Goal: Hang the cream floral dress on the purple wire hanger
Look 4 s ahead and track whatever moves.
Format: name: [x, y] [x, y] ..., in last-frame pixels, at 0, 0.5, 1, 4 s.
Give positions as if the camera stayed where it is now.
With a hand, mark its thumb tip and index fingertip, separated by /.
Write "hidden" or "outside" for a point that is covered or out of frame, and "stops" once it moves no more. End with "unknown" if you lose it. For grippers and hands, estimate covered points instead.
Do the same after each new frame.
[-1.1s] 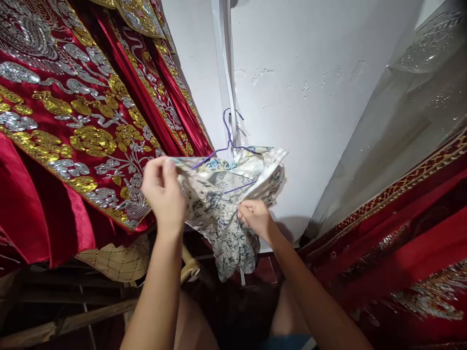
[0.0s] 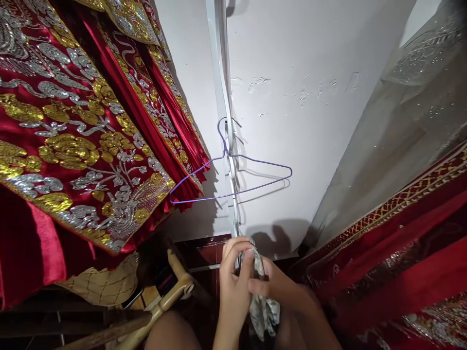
cream floral dress: [261, 297] [255, 265] [236, 241] [239, 240]
purple wire hanger: [231, 174] [231, 174] [231, 174] [252, 148]
left hand: [252, 250]/[255, 252] [216, 276]/[221, 275] [176, 212]/[180, 212] unknown
right hand: [248, 280]/[237, 269] [258, 189]/[254, 183] [263, 190]/[271, 201] [331, 170]/[326, 174]

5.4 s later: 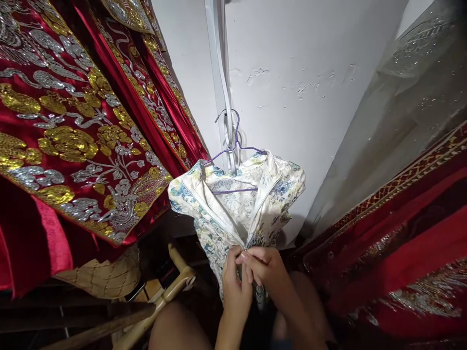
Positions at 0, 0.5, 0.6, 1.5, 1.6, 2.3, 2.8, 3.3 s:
cream floral dress: [237, 219] [237, 212] [238, 214] [248, 212] [251, 219] [271, 266] [251, 255] [225, 236]
left hand: [245, 261]/[246, 253] [239, 254]/[241, 261] [234, 242]/[237, 240] [177, 209]/[176, 215] [190, 221]/[191, 225] [269, 244]/[270, 225] [238, 281]/[231, 278] [179, 217]/[183, 209]
right hand: [241, 252]/[239, 270] [248, 165]/[245, 173] [242, 172]/[239, 184] [248, 226]/[253, 243] [259, 230]/[262, 247] [275, 233]/[254, 243] [264, 204]/[252, 188] [263, 186]/[268, 193]

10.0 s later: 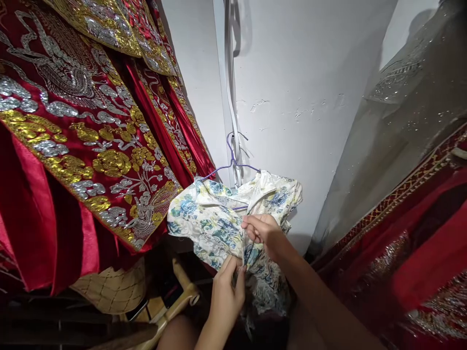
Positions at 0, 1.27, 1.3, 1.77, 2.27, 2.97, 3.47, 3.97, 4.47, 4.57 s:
cream floral dress: [235, 228] [249, 232] [249, 234] [241, 227] [254, 228] [251, 247] [267, 328] [293, 312] [263, 260] [260, 260]
left hand: [243, 266]/[244, 275] [239, 189]/[241, 183] [241, 187]/[243, 184] [183, 184]/[184, 188] [195, 221]/[196, 219] [208, 221]/[208, 225] [254, 276]/[258, 276] [284, 331]/[266, 331] [208, 250]/[200, 255] [207, 235]/[198, 245]
right hand: [243, 216]/[243, 228] [244, 180]/[248, 191] [244, 181]/[248, 192] [249, 222]/[257, 232] [255, 242]/[258, 257] [276, 236]/[284, 250] [263, 298]/[255, 291] [292, 269]/[285, 260] [299, 203]/[304, 199] [289, 193]/[288, 188]

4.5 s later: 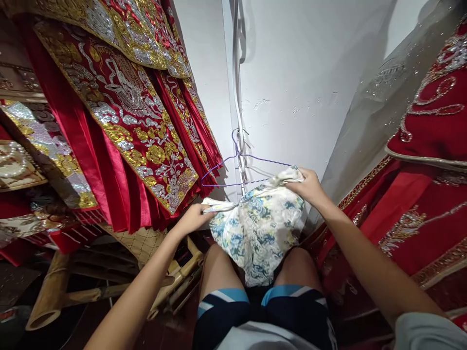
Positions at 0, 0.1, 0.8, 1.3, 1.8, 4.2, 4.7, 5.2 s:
cream floral dress: [258, 224] [256, 225] [241, 225] [246, 218] [251, 215] [211, 239] [250, 215] [254, 216]
purple wire hanger: [243, 169] [243, 169] [243, 169] [244, 173] [248, 172] [222, 216] [271, 187] [267, 210]
left hand: [219, 217]/[213, 222] [219, 207]/[212, 215] [203, 190]/[206, 188] [202, 182]/[208, 177] [203, 172]/[202, 177] unknown
right hand: [286, 185]/[291, 183] [281, 178]/[280, 174] [260, 186]/[266, 190] [280, 181]/[278, 162] [290, 176]/[295, 175] [271, 189]/[270, 197] [313, 174]/[305, 176] [302, 203]/[305, 202]

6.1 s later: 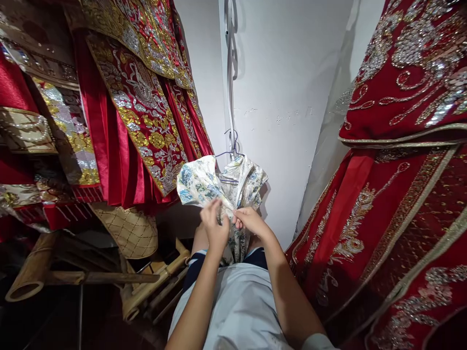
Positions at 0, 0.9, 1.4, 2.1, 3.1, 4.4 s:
cream floral dress: [228, 196] [227, 195] [232, 203] [227, 201] [233, 217] [254, 230]
left hand: [226, 215]/[220, 200] [228, 219]/[225, 222] [231, 162]/[235, 162] [185, 165]/[188, 164] unknown
right hand: [231, 210]/[234, 224] [236, 157]/[237, 154] [233, 159]/[231, 167] [238, 198]/[238, 207] [234, 207]/[233, 219] [278, 196]/[279, 201]

